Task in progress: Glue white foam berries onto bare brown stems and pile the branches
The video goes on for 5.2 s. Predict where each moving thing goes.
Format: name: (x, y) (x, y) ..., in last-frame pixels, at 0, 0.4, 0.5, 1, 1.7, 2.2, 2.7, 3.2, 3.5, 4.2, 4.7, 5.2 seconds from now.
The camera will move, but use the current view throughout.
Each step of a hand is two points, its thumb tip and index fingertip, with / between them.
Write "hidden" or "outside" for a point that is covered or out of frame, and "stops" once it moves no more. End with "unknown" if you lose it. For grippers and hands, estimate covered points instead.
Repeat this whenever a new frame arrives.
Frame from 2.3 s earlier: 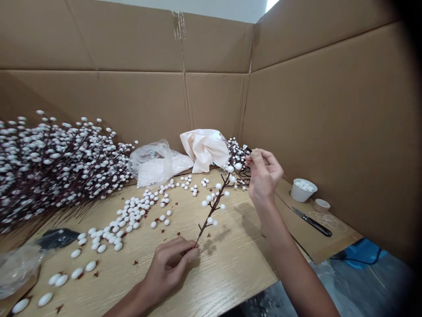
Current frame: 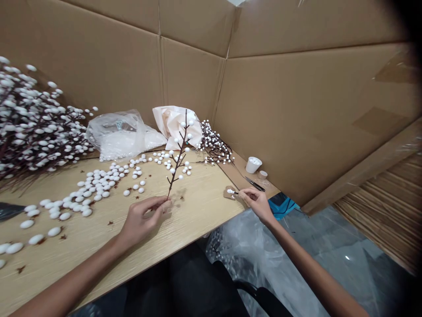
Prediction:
brown stem with white berries: (179, 158) (180, 157) (180, 157) (167, 154) (133, 149) (136, 154) (127, 160) (104, 86) (114, 58) (81, 13) (85, 20) (88, 23)
small black glue stick: (238, 193) (238, 196) (238, 197) (233, 201) stops
white foam berry: hidden hidden hidden hidden hidden hidden hidden hidden hidden (135, 80) (127, 83) (125, 87)
left hand: (167, 206)/(170, 201) (167, 206)/(170, 201) (167, 206)/(169, 201) (167, 200)/(167, 198) (150, 193)/(151, 195) (135, 180)/(134, 180) (138, 179)/(140, 183) (131, 133)/(131, 141) (139, 109)/(138, 118) (124, 100)/(124, 111) (125, 100)/(127, 111) (127, 102)/(128, 116)
right hand: (240, 193)/(238, 194) (241, 195)/(240, 197) (241, 196)/(239, 199) (236, 189)/(235, 186) (137, 182)/(139, 189) (140, 186)/(137, 190) (135, 191)/(130, 195) (135, 194)/(136, 191) (137, 186)/(132, 183) (139, 80)/(137, 81) (131, 87)/(129, 79) (126, 89)/(126, 83)

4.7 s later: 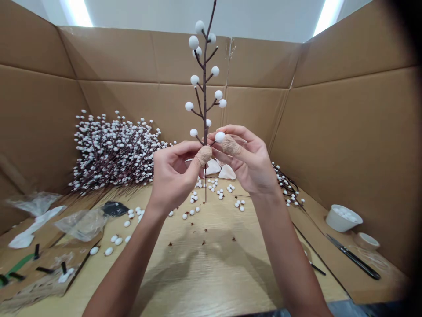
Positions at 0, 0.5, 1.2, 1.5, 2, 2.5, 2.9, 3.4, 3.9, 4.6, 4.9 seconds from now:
brown stem with white berries: (204, 102) (205, 103) (206, 105) (205, 106) (205, 104) (179, 99) (185, 101) (153, 113) (145, 118) (151, 124) (169, 126)
white foam berry: (220, 137) (217, 139) (214, 141) (213, 142) (212, 142) (196, 131) (195, 129) hidden hidden hidden hidden
left hand: (216, 150)/(215, 157) (217, 151)/(214, 161) (212, 152)/(211, 161) (211, 152)/(210, 162) (216, 152)/(212, 160) (198, 143)/(199, 149) (171, 128)/(185, 138) (157, 131)/(158, 125) (154, 126)/(153, 125) (166, 128)/(165, 132) (183, 138)/(182, 139)
right hand: (224, 140)/(221, 132) (219, 142)/(216, 135) (216, 143)/(212, 138) (214, 144)/(211, 139) (212, 143)/(210, 138) (199, 178)/(191, 170) (187, 180)/(187, 180) (174, 188)/(173, 194) (177, 184)/(177, 192) (201, 173)/(204, 186) (200, 210)/(196, 206)

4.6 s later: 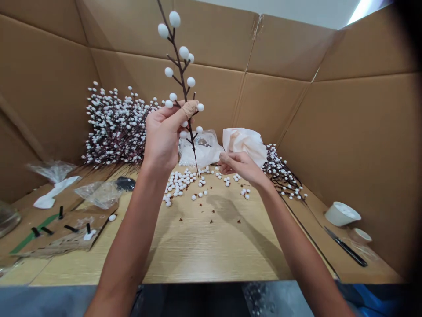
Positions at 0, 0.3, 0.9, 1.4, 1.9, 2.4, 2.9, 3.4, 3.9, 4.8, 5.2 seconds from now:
brown stem with white berries: (185, 97) (204, 100) (217, 106) (216, 108) (227, 112) (235, 119) (234, 125) (228, 124) (228, 124) (225, 122) (199, 104)
white foam berry: hidden hidden hidden hidden (250, 119) (250, 123) (242, 127) (239, 128) (235, 130) (235, 124) (210, 98)
left hand: (199, 103)/(197, 107) (216, 116)/(215, 116) (228, 122)/(225, 122) (226, 122)/(222, 123) (236, 132)/(229, 130) (245, 138)/(239, 138) (246, 143)/(235, 145) (243, 141)/(231, 141) (241, 140)/(230, 144) (238, 135)/(231, 137) (211, 115)/(207, 116)
right hand: (219, 156)/(218, 169) (208, 192)/(204, 189) (207, 194)/(204, 194) (218, 157)/(215, 150) (257, 118)/(250, 116) (256, 125)/(250, 120) (246, 130)/(241, 125) (244, 128)/(238, 125) (238, 131)/(235, 125) (251, 124)/(240, 116) (222, 141)/(220, 147)

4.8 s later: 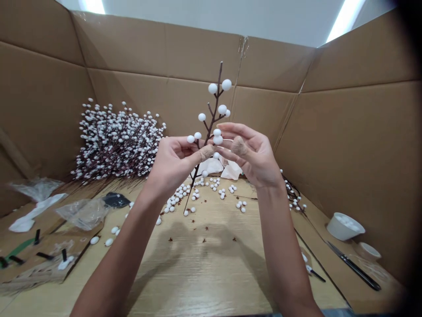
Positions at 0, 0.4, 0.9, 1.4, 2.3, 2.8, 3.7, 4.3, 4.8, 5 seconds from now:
brown stem with white berries: (207, 138) (178, 122) (175, 129) (151, 141) (144, 146) (153, 146) (192, 165) (202, 167) (198, 170) (198, 168)
white foam berry: (218, 140) (188, 116) (175, 112) hidden hidden hidden hidden hidden hidden hidden
left hand: (221, 151)/(214, 153) (189, 133)/(188, 133) (163, 138)/(188, 135) (137, 107)/(140, 108) (148, 113)/(148, 117) (160, 122)/(155, 120) (208, 144)/(202, 145) (220, 148)/(214, 148) stops
right hand: (232, 141)/(223, 131) (205, 157)/(205, 163) (171, 201)/(172, 200) (165, 206)/(167, 207) (170, 190)/(171, 198) (159, 231)/(155, 226) (227, 134)/(222, 131) (235, 134)/(225, 134) (225, 138)/(220, 137) (224, 141)/(219, 137)

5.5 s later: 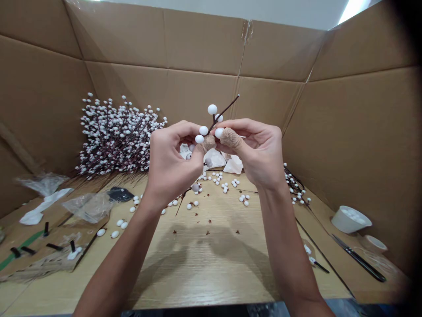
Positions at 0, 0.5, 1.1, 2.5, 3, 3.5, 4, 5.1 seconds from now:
brown stem with white berries: (198, 158) (201, 167) (195, 175) (170, 180) (193, 183) (193, 182) (183, 186) (182, 184)
white foam berry: (220, 133) (219, 133) (203, 148) (187, 154) (211, 166) (209, 169) (204, 170) (196, 153)
white foam berry: hidden hidden hidden (212, 134) (229, 125) (227, 134) (221, 139) (200, 118)
left hand: (218, 143)/(217, 139) (209, 160)/(208, 133) (204, 131)/(202, 130) (196, 133)/(193, 131) (222, 147)/(223, 141) (219, 150)/(225, 148) (213, 151)/(224, 150) (198, 133)/(203, 131)
right hand: (222, 132)/(218, 129) (223, 134)/(216, 130) (203, 152)/(201, 144) (215, 135)/(207, 129) (238, 124)/(225, 121) (234, 134)/(222, 131) (224, 139)/(217, 138) (215, 151)/(205, 128)

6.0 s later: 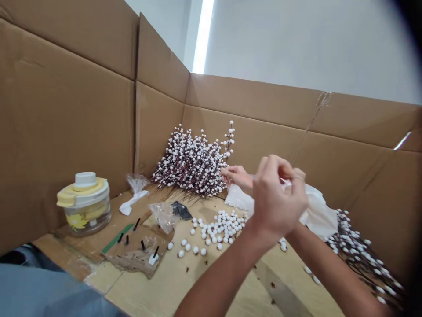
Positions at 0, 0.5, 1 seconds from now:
left hand: (297, 175)/(292, 177) (295, 187)/(283, 192) (286, 177)/(272, 184)

